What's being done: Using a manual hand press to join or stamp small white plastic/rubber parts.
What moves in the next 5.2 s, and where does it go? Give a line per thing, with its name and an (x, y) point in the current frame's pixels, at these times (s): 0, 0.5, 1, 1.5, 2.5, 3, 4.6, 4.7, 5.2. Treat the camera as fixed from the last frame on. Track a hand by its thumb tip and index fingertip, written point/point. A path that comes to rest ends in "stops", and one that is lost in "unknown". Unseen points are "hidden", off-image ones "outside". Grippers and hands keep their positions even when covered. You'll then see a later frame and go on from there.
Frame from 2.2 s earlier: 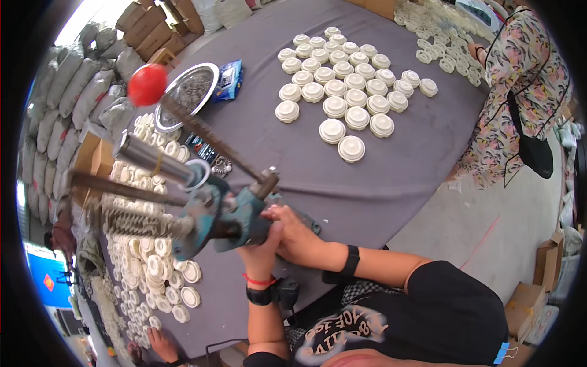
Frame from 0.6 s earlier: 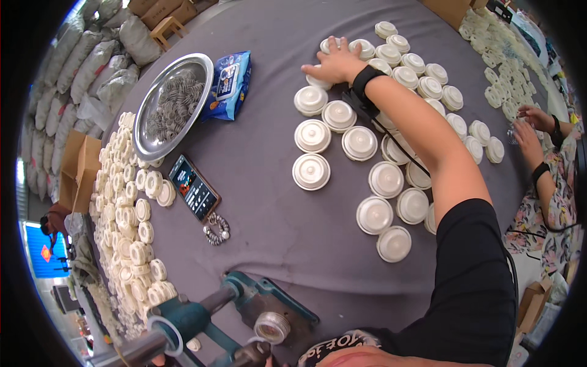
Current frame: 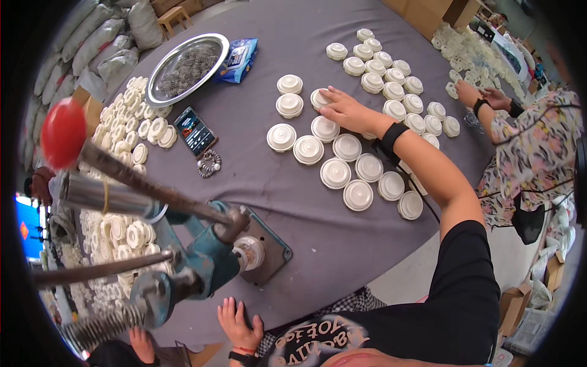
round white plastic cap: (282, 137) (282, 137) (287, 165) (293, 193) (250, 255) (250, 253) (245, 246) (244, 246) (237, 250)
round white plastic cap: hidden hidden hidden hidden hidden hidden (276, 191) (284, 183) (306, 239)
left hand: (255, 317)/(240, 303) (262, 316)/(249, 305) (261, 313)/(249, 301) (247, 296)/(227, 275) (271, 257)/(247, 230) (274, 247)/(238, 235) (264, 238)/(234, 224) (264, 238)/(233, 224) (265, 246)/(212, 219)
right hand: (323, 116)/(319, 112) (297, 84)/(299, 72) (288, 151)/(280, 118) (308, 197)/(287, 185) (261, 246)/(257, 228) (298, 176)/(293, 148) (258, 168)/(252, 126) (286, 174)/(283, 140) (316, 216)/(292, 218)

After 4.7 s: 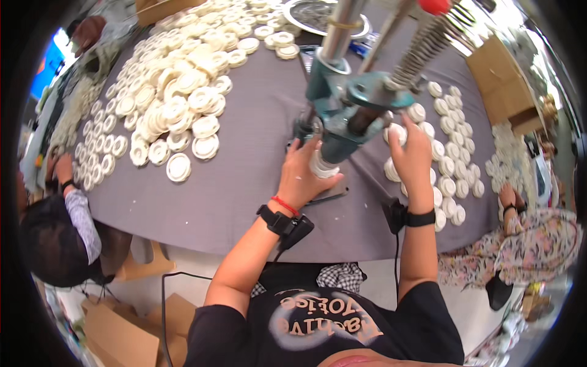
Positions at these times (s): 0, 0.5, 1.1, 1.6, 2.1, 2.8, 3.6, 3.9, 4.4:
teal manual hand press with red-knob lever: (338, 121) (338, 121) (338, 121) (338, 121) (338, 121) (334, 125) (332, 122) (340, 133) (335, 123)
round white plastic cap: (323, 165) (319, 166) (319, 164) (254, 156) hidden hidden hidden hidden hidden
round white plastic cap: (396, 135) (370, 191) (353, 196) (352, 204) (324, 173) (322, 167) stops
left hand: (337, 172)/(322, 145) (335, 178)/(310, 128) (340, 177)/(312, 129) (268, 167)/(242, 128) (335, 188)/(322, 149) (332, 180)/(320, 144) (329, 178)/(315, 141) (332, 187)/(310, 134) (331, 181)/(312, 146)
right hand: (394, 133)/(405, 111) (387, 176)/(363, 171) (362, 184)/(348, 180) (358, 191)/(347, 187) (341, 154)/(326, 155) (503, 62)/(468, 34) (381, 215)/(374, 203) (366, 203)/(365, 186) (408, 230)/(406, 220)

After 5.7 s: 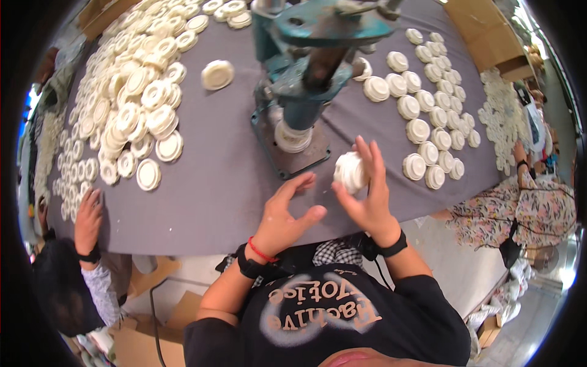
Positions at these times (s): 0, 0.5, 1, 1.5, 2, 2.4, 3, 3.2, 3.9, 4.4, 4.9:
round white plastic cap: (349, 172) (342, 311) (352, 321) (320, 218) (283, 139) (301, 135) (298, 133) (300, 136) (294, 129) (138, 90) hidden
round white plastic cap: (415, 166) (415, 166) (415, 166) (415, 166) (415, 166) (415, 166) (415, 166) (415, 166) (415, 166) (420, 161) (312, 151)
left hand: (321, 212)/(309, 178) (327, 297)/(342, 292) (345, 317)/(351, 326) (320, 237)/(325, 212) (307, 154)/(271, 119) (315, 143)/(288, 111) (311, 149)/(290, 109) (308, 152)/(286, 112) (310, 142)/(287, 104) (171, 97)/(120, 87) (321, 175)/(290, 135)
right hand: (335, 185)/(370, 142) (333, 304)/(338, 268) (356, 309)/(343, 283) (318, 233)/(320, 193) (331, 153)/(335, 126) unknown

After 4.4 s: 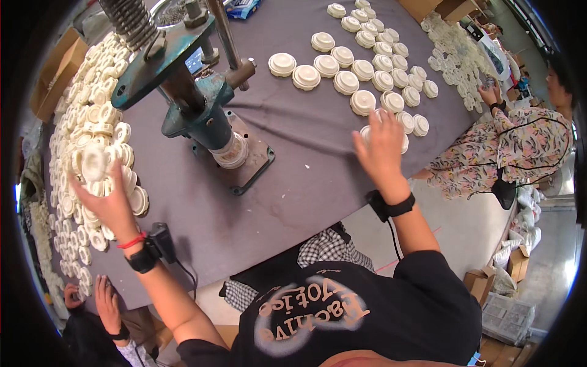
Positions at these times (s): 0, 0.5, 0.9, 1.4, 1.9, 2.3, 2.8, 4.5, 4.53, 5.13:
teal manual hand press with red-knob lever: (202, 115) (202, 115) (202, 115) (221, 107) (240, 104) (136, 133) (224, 98) (173, 111) (177, 110) (227, 97)
round white plastic cap: (369, 136) (252, 165) (234, 152) (236, 151) (237, 147) (228, 147) (98, 166) hidden hidden hidden
round white plastic cap: (282, 64) (282, 64) (282, 64) hidden hidden hidden (271, 67) (232, 147) (230, 147) (226, 148)
left hand: (122, 160)/(80, 165) (269, 184)/(228, 157) (252, 160)/(218, 135) (259, 154)/(221, 136) (271, 154)/(212, 128) (249, 150)/(208, 124) (134, 153)/(88, 156) (240, 165)/(226, 130) (237, 166)/(224, 132) (253, 172)/(221, 124)
right hand: (353, 136)/(365, 112) (273, 149)/(258, 150) (259, 107)/(260, 104) outside (300, 153)/(296, 116) (400, 102)/(367, 36) (273, 91)/(269, 72) unknown

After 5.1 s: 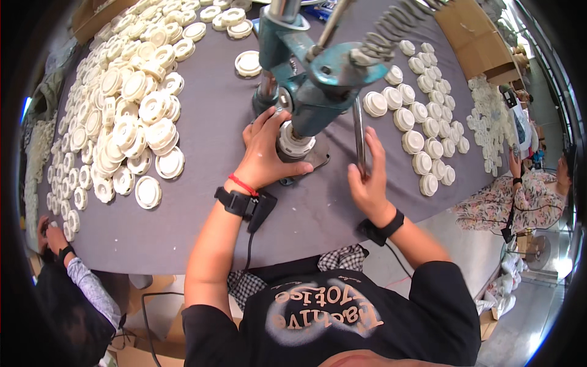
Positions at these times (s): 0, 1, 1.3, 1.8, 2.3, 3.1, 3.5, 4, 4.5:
teal manual hand press with red-knob lever: (307, 92) (304, 90) (304, 90) (304, 90) (329, 90) (302, 88) (305, 84) stops
round white plastic cap: (295, 142) (118, 80) hidden hidden hidden hidden hidden hidden hidden
round white plastic cap: (375, 104) (354, 153) (315, 161) (296, 139) (299, 138) (293, 136) (288, 152) (142, 80) hidden
round white plastic cap: (392, 97) (392, 97) (392, 97) (392, 97) (392, 97) (392, 97) (392, 97) (392, 97) (348, 163)
left hand: (305, 172)/(288, 115) (234, 123)/(198, 92) (327, 182)/(295, 147) (306, 153)/(283, 122) (313, 148)/(287, 113) (311, 152)/(279, 111) (297, 164)/(273, 131) (248, 142)/(211, 108) (320, 206)/(303, 172)
right hand: (357, 168)/(367, 137) (355, 153)/(354, 138) (336, 149)/(311, 144) (337, 114)/(326, 108) unknown

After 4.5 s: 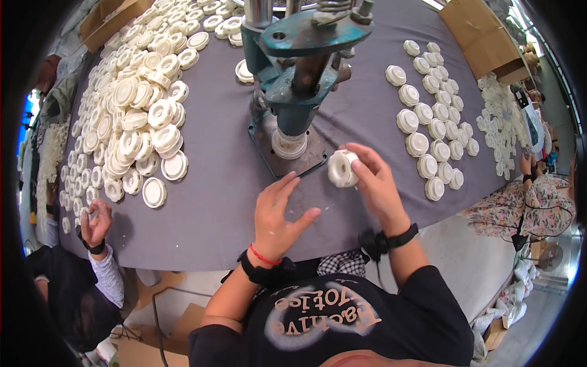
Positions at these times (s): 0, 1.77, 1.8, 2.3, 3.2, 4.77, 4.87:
teal manual hand press with red-knob lever: (289, 95) (302, 99) (309, 102) (288, 97) (289, 90) (289, 92) (296, 98)
round white plastic cap: (343, 168) (297, 145) (298, 145) (289, 137) (223, 129) stops
round white plastic cap: (435, 188) (435, 188) (435, 188) (421, 187) (391, 184) (295, 141) (294, 140)
left hand: (317, 210)/(300, 176) (298, 167)/(284, 123) (302, 166)/(287, 119) (303, 153)/(281, 115) (257, 155)/(222, 126) (312, 148)/(274, 117) (316, 148)/(272, 114)
right hand: (350, 162)/(342, 145) (403, 191)/(392, 140) (381, 185)/(376, 144) (457, 170)/(454, 143) (384, 194)/(390, 176) (477, 173)/(462, 100) (397, 193)/(393, 135)

